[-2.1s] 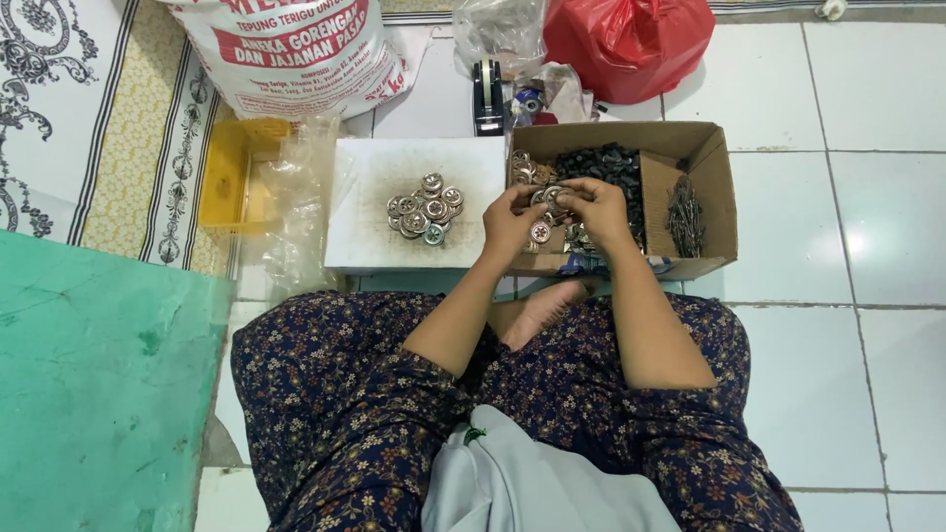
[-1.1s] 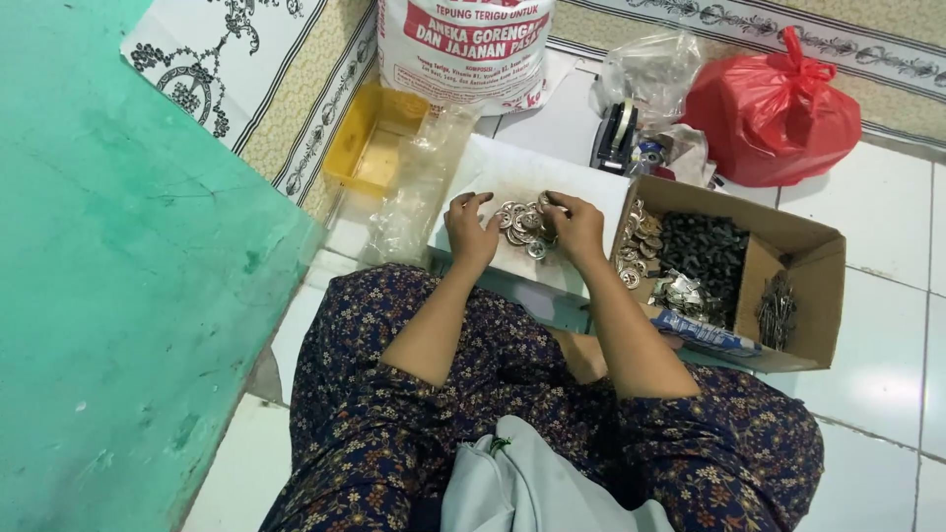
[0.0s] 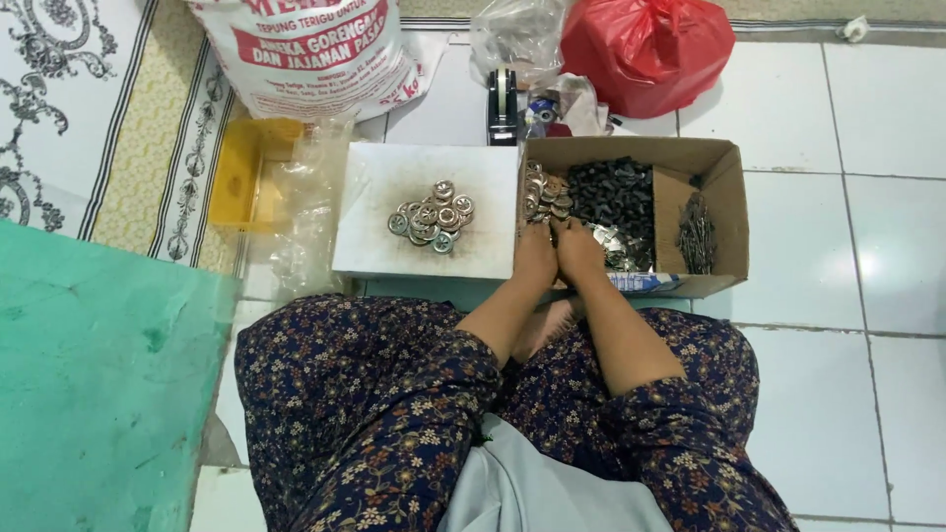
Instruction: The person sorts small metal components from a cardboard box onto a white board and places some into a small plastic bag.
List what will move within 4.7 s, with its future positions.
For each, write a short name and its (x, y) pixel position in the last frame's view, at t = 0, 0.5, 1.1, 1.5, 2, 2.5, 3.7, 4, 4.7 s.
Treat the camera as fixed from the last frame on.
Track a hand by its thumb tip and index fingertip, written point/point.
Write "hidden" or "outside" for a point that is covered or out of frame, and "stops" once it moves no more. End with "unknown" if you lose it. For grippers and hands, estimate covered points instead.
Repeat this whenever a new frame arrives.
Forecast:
bunch of round metal discs: hidden hidden (564, 211) (557, 214) (556, 211) (555, 210) (411, 211) hidden hidden
left hand: (545, 252)/(541, 250) (543, 244)/(545, 242) (557, 227)/(550, 214) (542, 216)/(542, 205) (544, 216)/(538, 212) (549, 217)/(539, 202) (386, 216)/(375, 204) (478, 218)/(476, 202) (533, 248)/(534, 256)
right hand: (564, 243)/(554, 225) (560, 245)/(562, 231) (569, 213)/(570, 210) (566, 218)/(568, 198) (552, 220)/(562, 194) (563, 211)/(565, 192) (463, 209)/(467, 191) (562, 222)/(561, 210) (552, 249)/(552, 245)

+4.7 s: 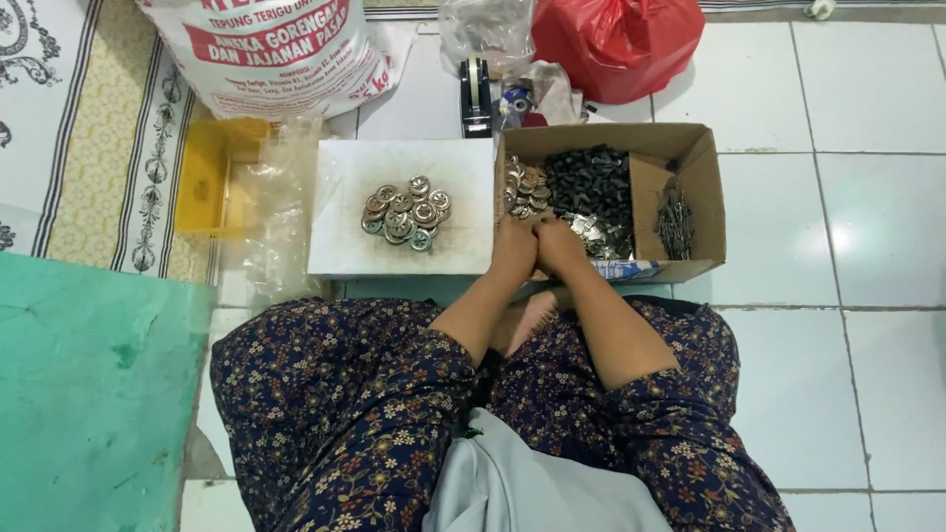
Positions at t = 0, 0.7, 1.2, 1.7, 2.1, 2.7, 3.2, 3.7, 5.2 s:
bunch of round metal discs: hidden (551, 222) (545, 215) (493, 217) (409, 209) (393, 214) hidden hidden hidden
left hand: (518, 240)/(519, 248) (533, 232)/(530, 216) (529, 219)/(520, 207) (481, 221)/(471, 206) (400, 217)/(388, 205) (356, 217)/(346, 202) (513, 232)/(522, 217) (520, 252)/(520, 252) (526, 223)/(512, 207)
right hand: (536, 240)/(536, 237) (554, 225)/(556, 216) (554, 216)/(558, 202) (500, 218)/(503, 204) (423, 214)/(428, 196) (452, 198)/(455, 180) (555, 231)/(557, 216) (542, 264)/(537, 250) (539, 222)/(542, 207)

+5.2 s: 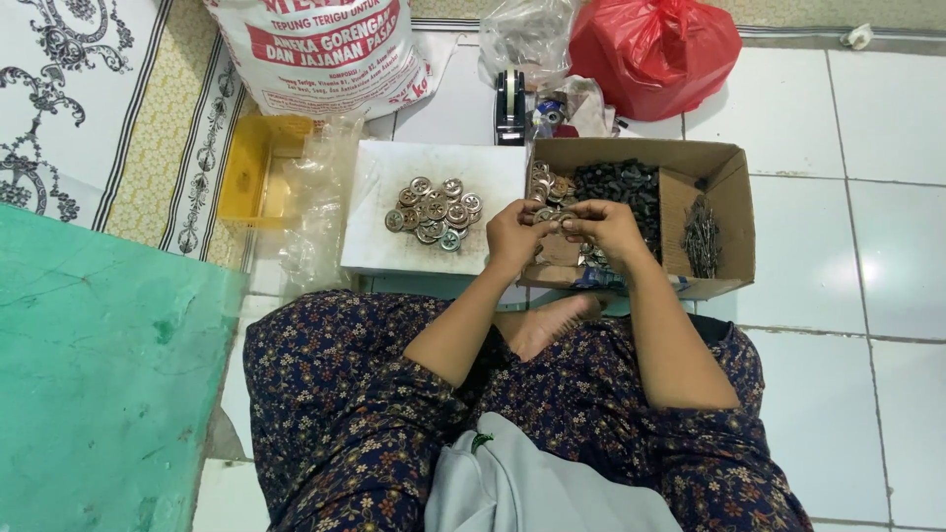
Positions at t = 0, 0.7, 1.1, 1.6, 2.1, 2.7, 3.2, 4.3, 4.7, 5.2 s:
small clear plastic bag: hidden hidden hidden hidden (295, 221) (331, 211) (436, 234) (388, 191) (362, 188) (372, 251)
bunch of round metal discs: (554, 217) (449, 202) (420, 209) hidden hidden hidden hidden hidden hidden hidden
left hand: (552, 226)/(539, 209) (448, 215)/(434, 197) (332, 212)/(319, 196) (274, 233)/(253, 210) (288, 240)/(291, 233) (322, 192)/(316, 197) (419, 187)/(425, 186) (395, 231)/(384, 217) (364, 242)/(348, 217) (364, 262)/(375, 263)
right hand: (565, 226)/(568, 212) (460, 210)/(461, 194) (446, 199)/(440, 186) (306, 229)/(302, 205) (316, 226)/(298, 203) (337, 201)/(337, 202) (441, 221)/(443, 212) (422, 215)/(417, 205) (392, 240)/(388, 205) (380, 249)/(367, 209)

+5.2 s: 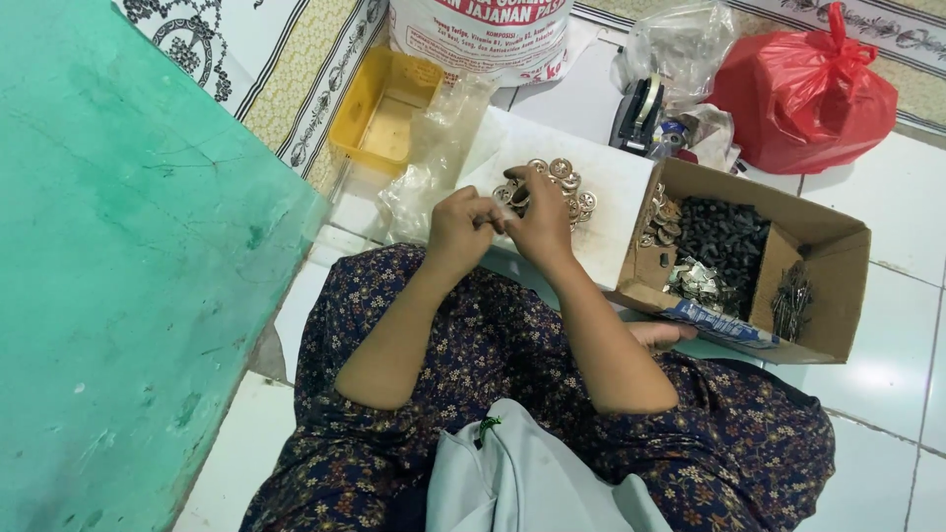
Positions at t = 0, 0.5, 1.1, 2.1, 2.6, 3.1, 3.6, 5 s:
small clear plastic bag: (498, 219) (465, 164) (481, 209) (524, 206) (528, 194) (516, 195) (519, 197) (541, 191)
handful of round metal discs: hidden hidden hidden (582, 183) (551, 182) (542, 182) hidden hidden
left hand: (487, 227)/(501, 232) (449, 185)/(444, 155) (464, 189)/(466, 183) (524, 215)/(521, 195) (536, 203)/(541, 165) (521, 200)/(529, 172) (502, 197)/(511, 167) (529, 197)/(529, 173)
right hand: (503, 219)/(507, 176) (534, 239)/(557, 188) (559, 228)/(570, 205) (584, 192)/(589, 180) (561, 190)/(552, 173) (540, 197)/(553, 155) (564, 183)/(576, 162) (596, 181)/(618, 151)

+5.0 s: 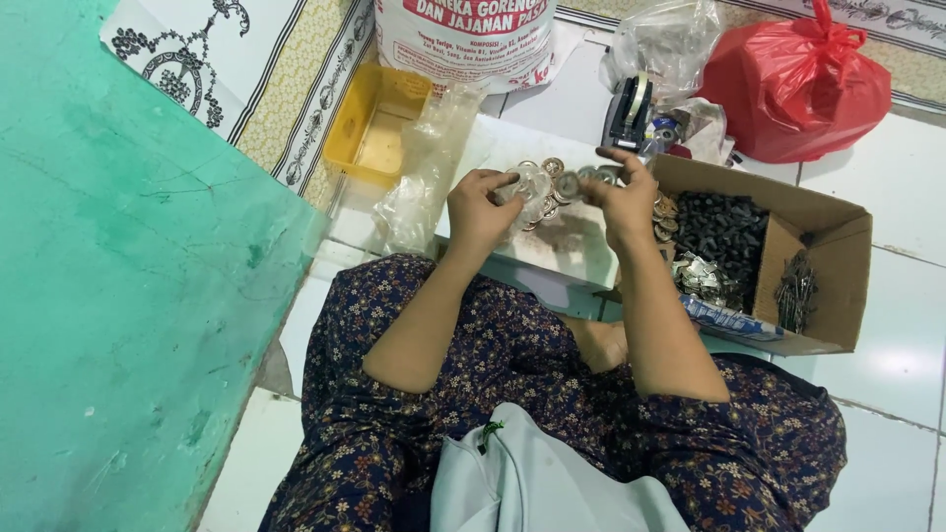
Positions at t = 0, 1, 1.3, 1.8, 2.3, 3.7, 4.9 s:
small clear plastic bag: (528, 194) (491, 199) (493, 202) (512, 201) (521, 198) (503, 216) (519, 199)
handful of round metal discs: (594, 179) (495, 228) (496, 230) (503, 225) hidden hidden hidden
handful of round metal discs: hidden hidden (535, 183) (547, 199) (574, 172) (499, 188) hidden
left hand: (516, 200)/(515, 177) (478, 195)/(465, 157) (479, 198)/(470, 172) (498, 196)/(492, 171) (510, 192)/(505, 162) (488, 178)/(475, 155) (506, 176)/(488, 149)
right hand: (582, 181)/(602, 150) (551, 179)/(552, 153) (518, 221)/(516, 185) (545, 210)/(542, 197) (572, 167)/(583, 148) (500, 170)/(480, 151) (533, 219)/(544, 196)

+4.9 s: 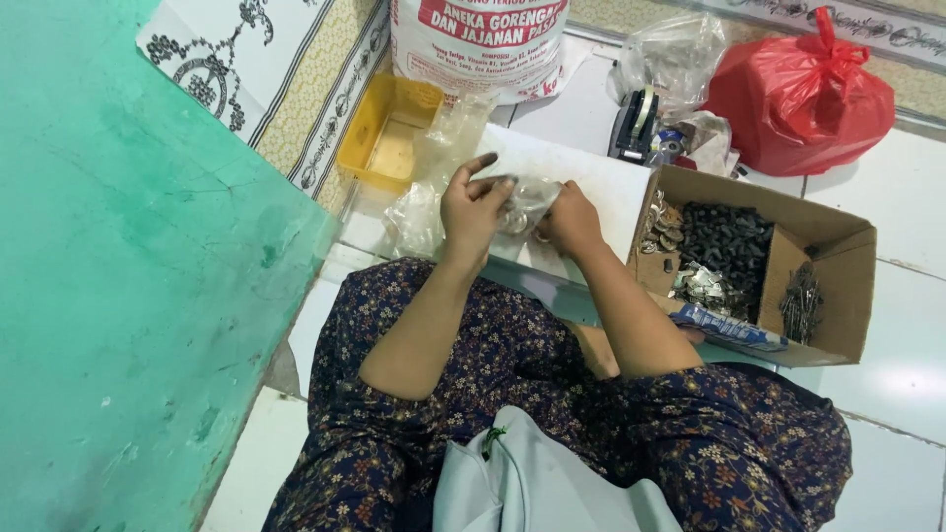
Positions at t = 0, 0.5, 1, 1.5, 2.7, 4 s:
small clear plastic bag: (525, 205) (509, 211) (506, 215) (492, 206) (518, 205) (515, 196)
handful of round metal discs: hidden (553, 173) (514, 177) hidden hidden hidden
left hand: (512, 182)/(494, 156) (496, 181)/(477, 164) (497, 171)/(476, 152) (463, 180)/(450, 158) (501, 171)/(499, 170) (494, 164)/(493, 164)
right hand: (538, 225)/(549, 203) (554, 190)/(559, 182) (523, 194)/(520, 171) (516, 191)/(500, 177) (573, 201)/(566, 187) (549, 207)/(544, 176)

